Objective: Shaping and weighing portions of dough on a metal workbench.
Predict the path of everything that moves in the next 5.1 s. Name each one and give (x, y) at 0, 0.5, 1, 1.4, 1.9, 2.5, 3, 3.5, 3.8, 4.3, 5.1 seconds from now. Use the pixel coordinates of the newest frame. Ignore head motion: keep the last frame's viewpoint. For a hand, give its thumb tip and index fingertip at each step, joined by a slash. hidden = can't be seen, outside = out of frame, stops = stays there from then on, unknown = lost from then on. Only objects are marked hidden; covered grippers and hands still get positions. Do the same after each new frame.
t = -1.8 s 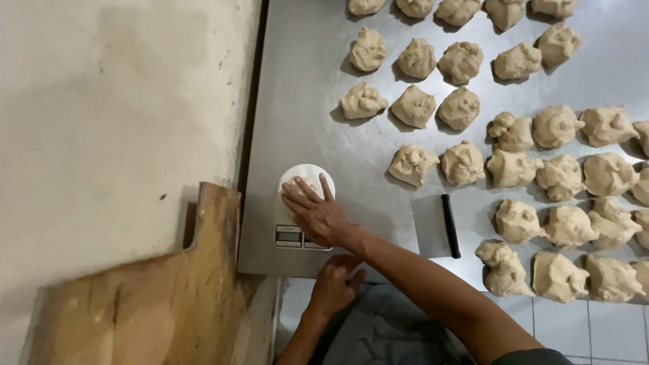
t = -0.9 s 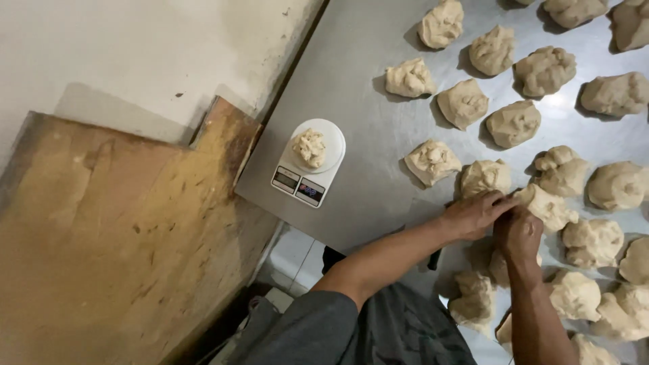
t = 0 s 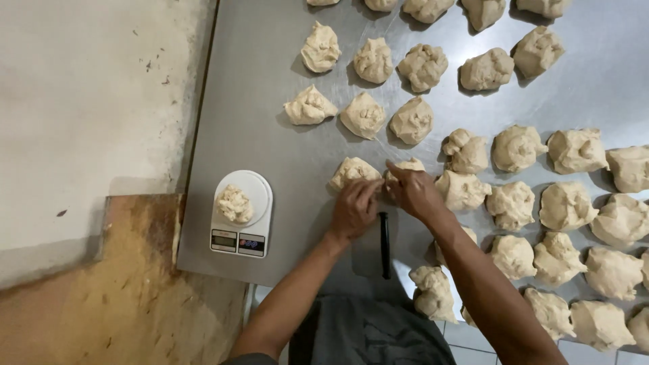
small wad of dough scraps: (414, 184) (393, 189) (416, 143) (435, 107) (458, 63) (444, 44) outside outside outside outside (412, 53)
left hand: (377, 195)/(383, 180) (383, 192)/(388, 181) (398, 177)/(396, 156) (423, 123)/(432, 99) (429, 110)/(435, 91) (435, 56)/(440, 35) (447, 60)/(440, 36) outside outside outside (398, 27)/outside
right hand: (390, 182)/(388, 165) (398, 190)/(402, 189) (432, 143)/(443, 115) (447, 106)/(432, 117) (463, 48)/(455, 69) (444, 46)/(444, 50) outside outside outside outside (415, 48)/(418, 64)

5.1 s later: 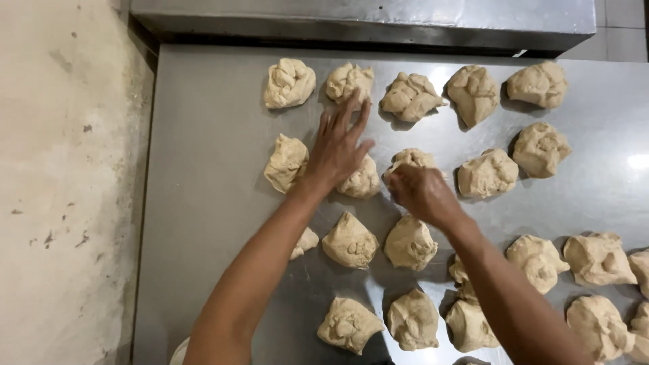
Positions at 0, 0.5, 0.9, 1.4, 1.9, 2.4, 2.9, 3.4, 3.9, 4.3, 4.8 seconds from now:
small wad of dough scraps: (388, 178) (382, 205) (384, 236) (388, 281) (393, 338) (356, 313) (327, 292) (325, 264) (324, 236) (345, 259) (326, 238)
left hand: (371, 148)/(366, 106) (370, 208)/(384, 181) (390, 257)/(393, 214) (384, 289)/(396, 272) (392, 326)/(395, 295) (308, 295)/(316, 275) (316, 291)/(320, 279) (314, 308)/(307, 285) (306, 251)/(310, 233) (306, 258)/(309, 246) (308, 255)/(311, 244)
right hand: (391, 176)/(395, 189) (384, 203)/(377, 204) (411, 263)/(409, 268) (389, 295)/(397, 290) (414, 321)/(401, 339) (319, 299)/(327, 281) (328, 293)/(336, 289) (324, 247)/(328, 231) (322, 238)/(329, 241) (357, 246)/(348, 252) (329, 235)/(324, 240)

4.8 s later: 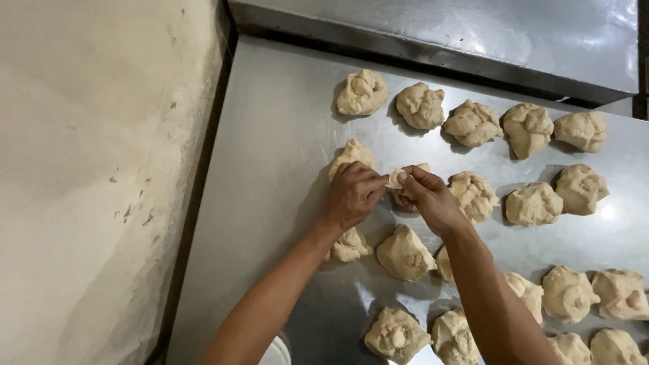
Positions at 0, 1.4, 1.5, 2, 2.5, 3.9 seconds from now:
small wad of dough scraps: (396, 179) (400, 127) (400, 123) (406, 235) hidden hidden
left hand: (383, 189)/(386, 180) (394, 113)/(397, 111) (395, 117)/(388, 118) (379, 171)/(374, 138) outside outside
right hand: (402, 175)/(394, 182) (399, 124)/(400, 118) (402, 125)/(403, 128) (425, 219)/(416, 226) (213, 363)/(202, 349) outside

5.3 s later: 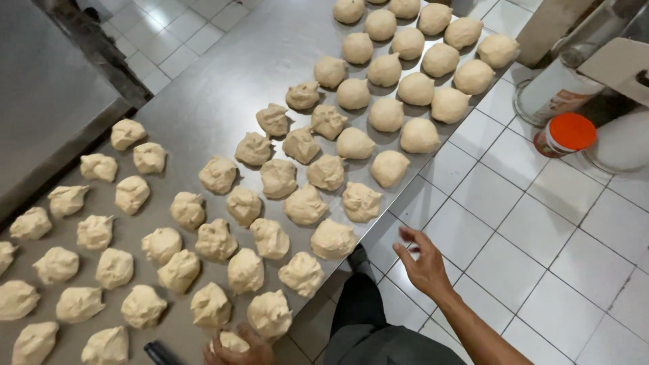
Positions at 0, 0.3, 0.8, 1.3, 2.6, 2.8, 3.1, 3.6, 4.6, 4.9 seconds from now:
small wad of dough scraps: hidden hidden hidden hidden outside (401, 4) (393, 14) hidden hidden hidden
left hand: (256, 328)/(237, 330) (325, 229)/(309, 220) (375, 171)/(358, 154) (362, 107)/(346, 98) (398, 30)/(389, 12) (372, 41)/(366, 28) (379, 42)/(376, 29) (394, 42)/(390, 26) (367, 54)/(355, 36) (360, 61)/(355, 44)
right hand: (395, 246)/(399, 234) (385, 203)/(403, 171) (453, 176)/(455, 169) (438, 47)/(436, 46) outside (378, 15)/(380, 23) (392, 14)/(387, 10) (401, 28)/(399, 29) (367, 47)/(364, 48) (365, 49)/(365, 51)

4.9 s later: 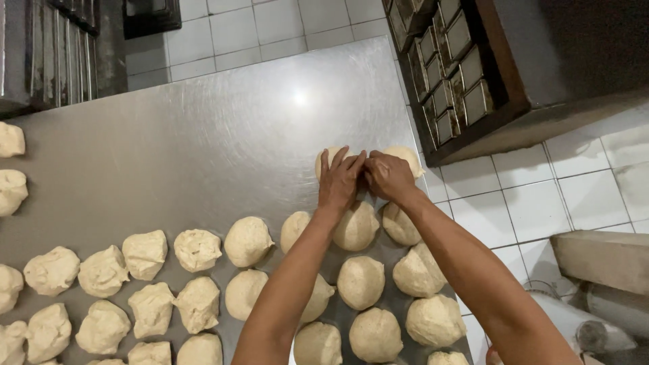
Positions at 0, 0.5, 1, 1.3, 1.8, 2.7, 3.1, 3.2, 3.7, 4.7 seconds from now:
small wad of dough scraps: hidden (439, 198) (445, 216) (448, 227) (465, 274) (485, 314) (505, 344) (510, 352) outside outside
left hand: (355, 177)/(364, 151) (370, 177)/(363, 168) (432, 234)/(448, 208) (429, 226)/(442, 213) (451, 280)/(458, 252) (444, 279)/(445, 270) (455, 328)/(473, 306) (452, 333)/(473, 313) (459, 332)/(468, 309) outside
right hand: (369, 169)/(370, 168) (447, 180)/(434, 188) (446, 231)/(438, 215) (451, 229)/(444, 230) (469, 276)/(464, 271) (491, 309)/(482, 315) (464, 328)/(459, 315) (468, 329)/(462, 313) outside outside

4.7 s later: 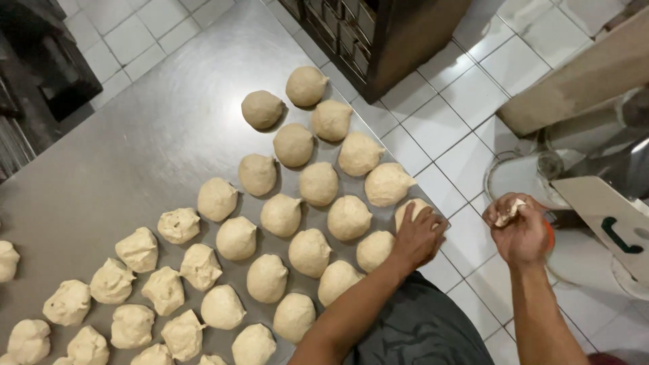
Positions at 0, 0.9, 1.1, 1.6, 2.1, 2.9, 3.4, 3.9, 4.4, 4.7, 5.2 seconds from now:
small wad of dough scraps: (510, 211) (340, 154) (312, 145) (343, 171) (354, 178) (374, 190) (378, 201) (382, 212) (392, 227) (397, 236) (407, 251)
left hand: (446, 240)/(448, 221) (310, 160)/(301, 130) (306, 155)/(306, 137) (323, 167)/(305, 140) (325, 192)/(313, 162) (340, 179)/(330, 170) (351, 212)/(346, 188) (361, 219)/(362, 207) (373, 230)/(378, 213) (390, 257)/(397, 233) (398, 255)/(401, 236)
right hand: (519, 199)/(511, 213) (314, 147)/(312, 142) (314, 150)/(313, 144) (340, 167)/(342, 177) (327, 166)/(332, 165) (376, 181)/(373, 190) (369, 223)/(363, 206) (387, 217)/(381, 219) (403, 257)/(402, 239) (402, 253)/(404, 235) (406, 251)/(404, 248)

